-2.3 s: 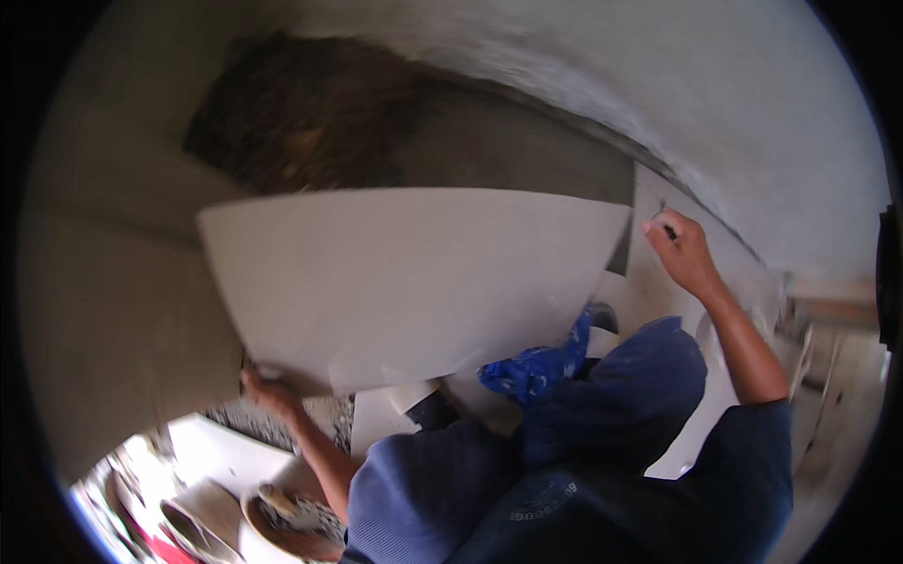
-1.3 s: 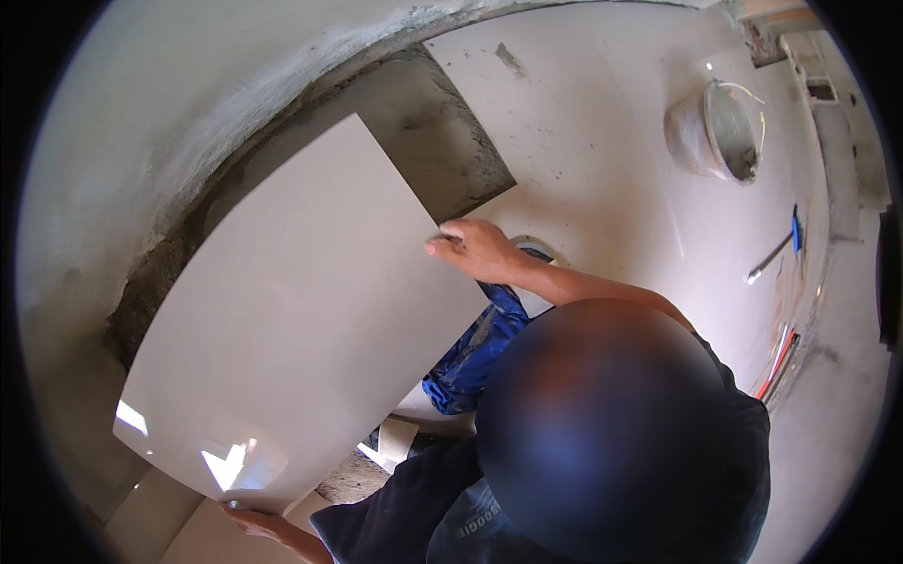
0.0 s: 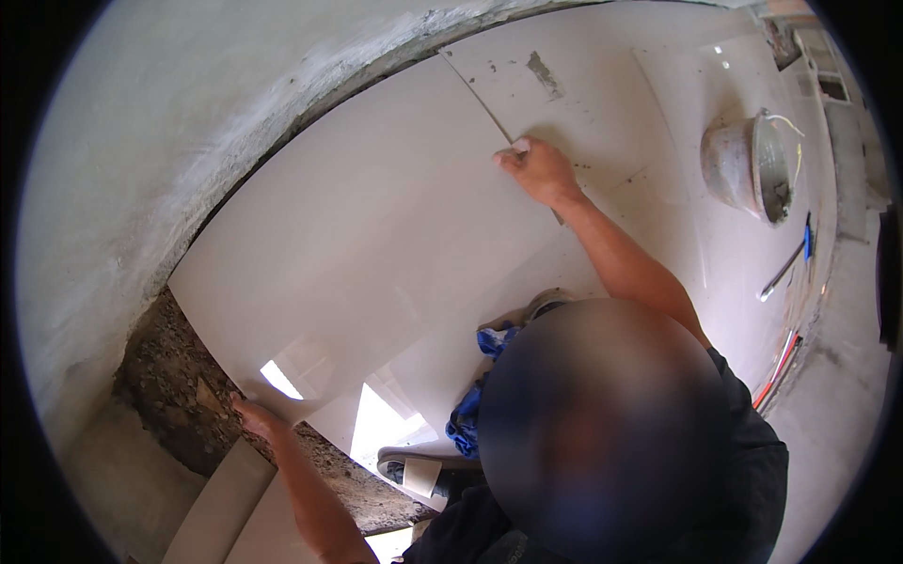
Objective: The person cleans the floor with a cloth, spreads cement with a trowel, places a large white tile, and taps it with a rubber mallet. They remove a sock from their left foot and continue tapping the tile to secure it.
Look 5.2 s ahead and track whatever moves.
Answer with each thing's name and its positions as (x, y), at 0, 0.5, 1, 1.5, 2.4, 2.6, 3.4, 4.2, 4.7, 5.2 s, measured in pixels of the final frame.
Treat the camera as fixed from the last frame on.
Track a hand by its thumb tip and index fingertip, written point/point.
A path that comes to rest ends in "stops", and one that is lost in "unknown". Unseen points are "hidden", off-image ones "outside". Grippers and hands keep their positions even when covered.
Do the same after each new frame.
left hand: (228, 391)/(256, 396) (235, 375)/(252, 379) (239, 358)/(250, 372) (240, 358)/(256, 378) (364, 308)/(314, 306) (367, 306)/(316, 305) (395, 336)/(347, 340) (415, 473)/(419, 471) (316, 394)/(308, 384) (356, 313)/(327, 287)
right hand: (498, 160)/(518, 153) (499, 154)/(518, 152) (492, 152)/(521, 156) (496, 158)/(520, 163) (457, 207)/(460, 158) (455, 206)/(461, 156) (465, 243)/(455, 194) (540, 216)/(533, 192) (687, 360)/(687, 352) (632, 409)/(646, 395)

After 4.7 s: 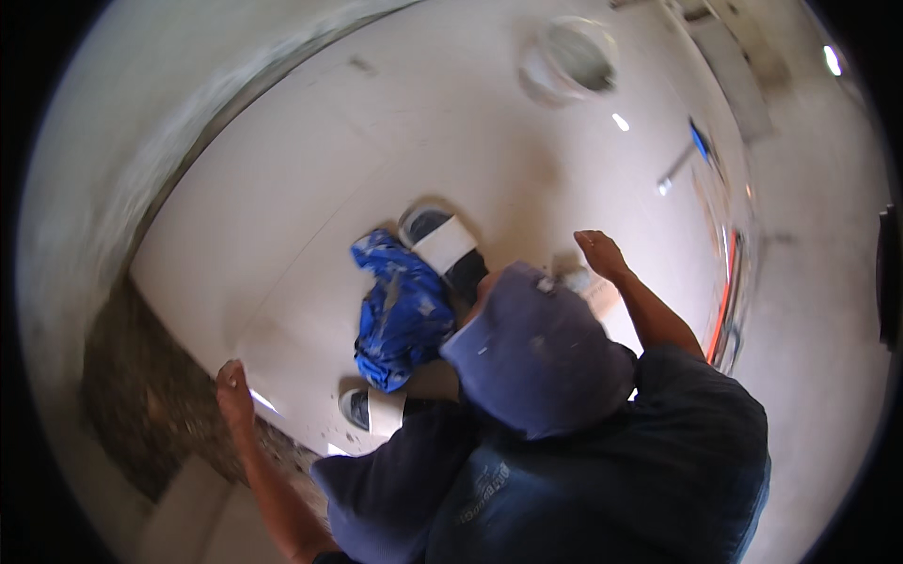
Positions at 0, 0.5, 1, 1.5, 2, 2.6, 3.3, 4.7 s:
rubber mallet with wooden handle: (571, 279) (571, 301) (502, 184) (348, 195) (356, 186) (353, 130) (364, 182) (401, 171)
left hand: (240, 363)/(235, 362) (261, 274)/(237, 261) (311, 219)/(262, 209) (317, 221)/(267, 208) unknown
right hand: (578, 238)/(580, 238) (568, 328)/(577, 312) (522, 221)/(520, 219) (395, 206)/(403, 196) (402, 205)/(414, 198) (397, 154)/(415, 156) (404, 201)/(420, 197) (422, 191)/(439, 193)

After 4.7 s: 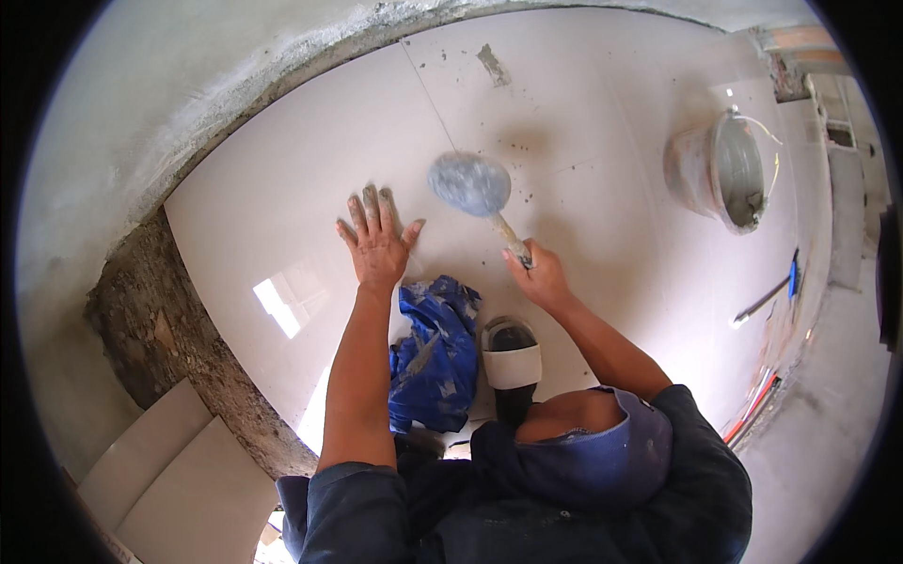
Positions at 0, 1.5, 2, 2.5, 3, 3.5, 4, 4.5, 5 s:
rubber mallet with wooden handle: (492, 216) (353, 215) (262, 233) (238, 297) (221, 278) (346, 242) (341, 243) (387, 235) (463, 211)
left hand: (419, 223)/(382, 191) (309, 267)/(268, 271) (313, 267)/(272, 267) (314, 274)/(280, 265) (328, 284)/(284, 276) (337, 302)/(290, 285) (336, 304)/(285, 287) (337, 305)/(285, 288) (379, 243)/(312, 236)
right hand: (505, 254)/(522, 258) (389, 235)/(409, 225) (292, 262)/(310, 244) (264, 304)/(286, 277) (272, 286)/(298, 260) (384, 270)/(411, 257) (395, 280)/(421, 268) (427, 276)/(455, 266) (492, 258)/(513, 257)

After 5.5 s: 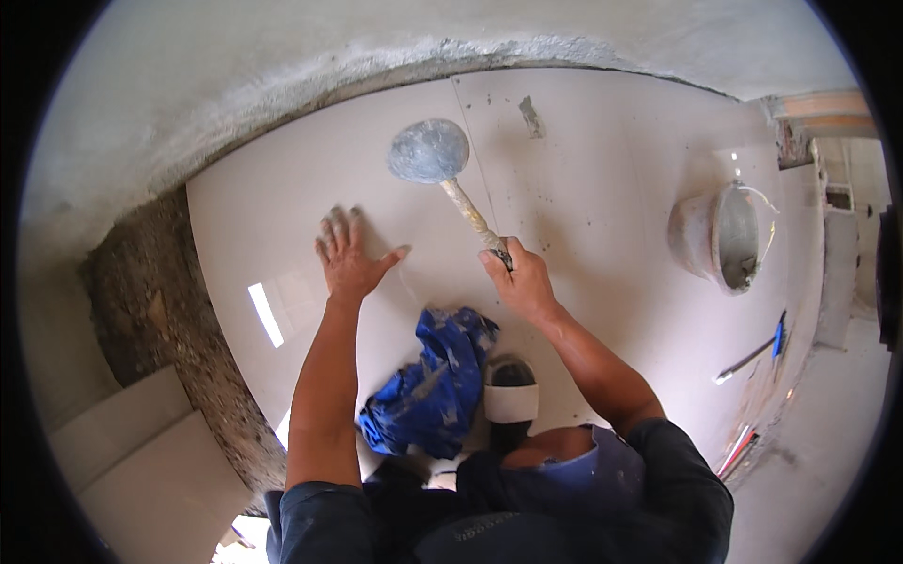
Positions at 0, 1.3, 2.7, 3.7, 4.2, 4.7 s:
rubber mallet with wooden handle: (454, 190) (458, 201) (473, 216) (501, 235) (526, 201) (462, 171)
left hand: (406, 253)/(351, 210) (408, 248)/(366, 188) (407, 244)/(365, 186) unknown
right hand: (482, 257)/(498, 256) (474, 245)/(493, 252) (488, 256)/(508, 263) (507, 282)/(524, 284) (521, 259)/(536, 267) (458, 247)/(472, 245)

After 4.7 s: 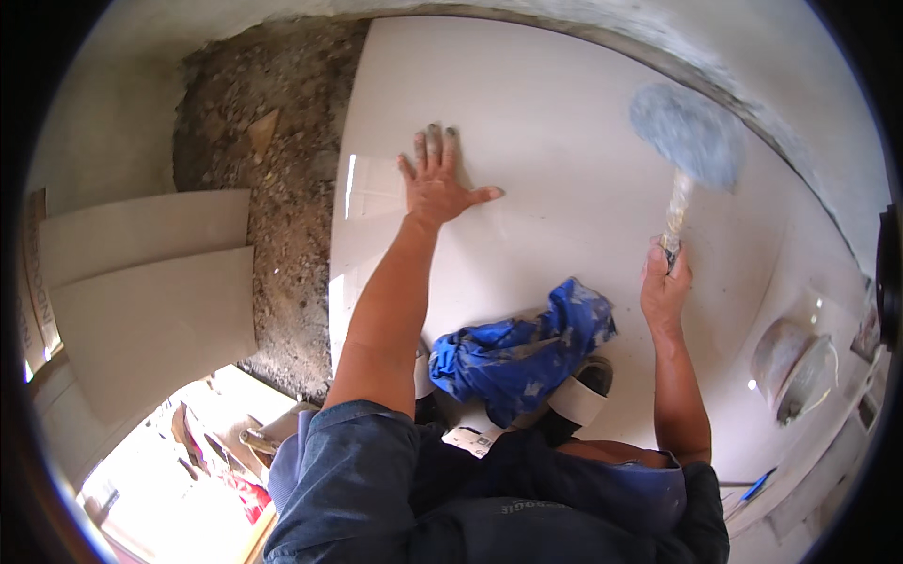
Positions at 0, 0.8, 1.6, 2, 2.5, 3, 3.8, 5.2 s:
rubber mallet with wooden handle: (681, 183) (424, 84) (481, 166) (539, 183) (585, 230) (654, 212) (691, 295) (700, 320)
right hand: (643, 245)/(647, 249) (474, 151)/(503, 154) (509, 202)/(534, 205) (571, 252)/(593, 257) (590, 287)/(608, 297) (633, 267)/(642, 279) (659, 361)/(668, 362) outside

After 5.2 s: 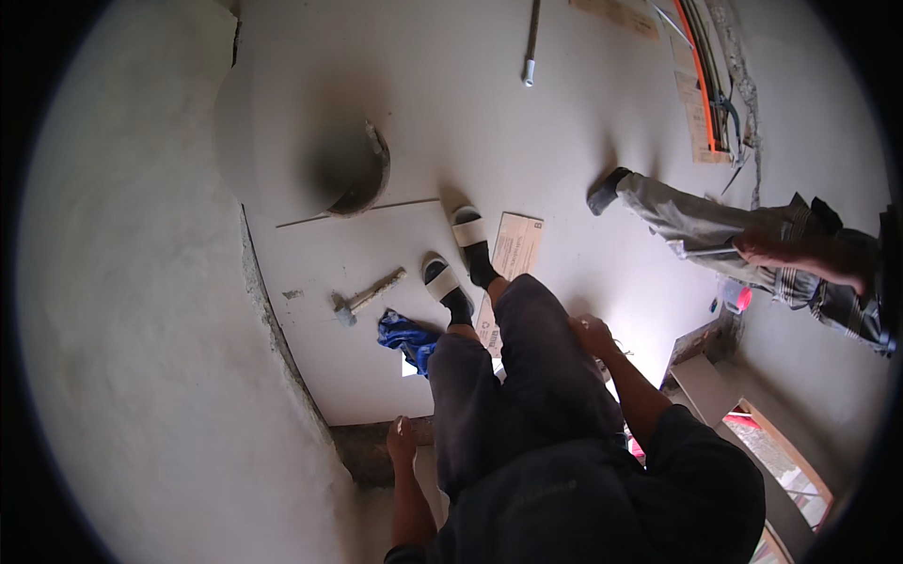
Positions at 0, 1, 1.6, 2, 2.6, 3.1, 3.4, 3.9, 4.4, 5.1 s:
black sock: (478, 261) (472, 260) (477, 265) (456, 302) (432, 293) (450, 248) (568, 285) (577, 183) (534, 158) (534, 158)
left hand: (407, 418)/(404, 416) (477, 320)/(470, 314) (450, 303)/(439, 295) (428, 291)/(428, 286) (401, 260)/(400, 246) (470, 278)/(451, 257) (435, 350)/(428, 346) (461, 418)/(460, 419) (437, 378)/(440, 376) (439, 344)/(436, 337)
right hand: (569, 320)/(575, 321) (497, 305)/(492, 299) (504, 315)/(517, 306) (505, 346)/(511, 327) (453, 260)/(458, 258) (469, 247)/(471, 248) (562, 273)/(567, 269) (602, 203)/(613, 194) (498, 323)/(493, 319) (477, 330)/(474, 324)

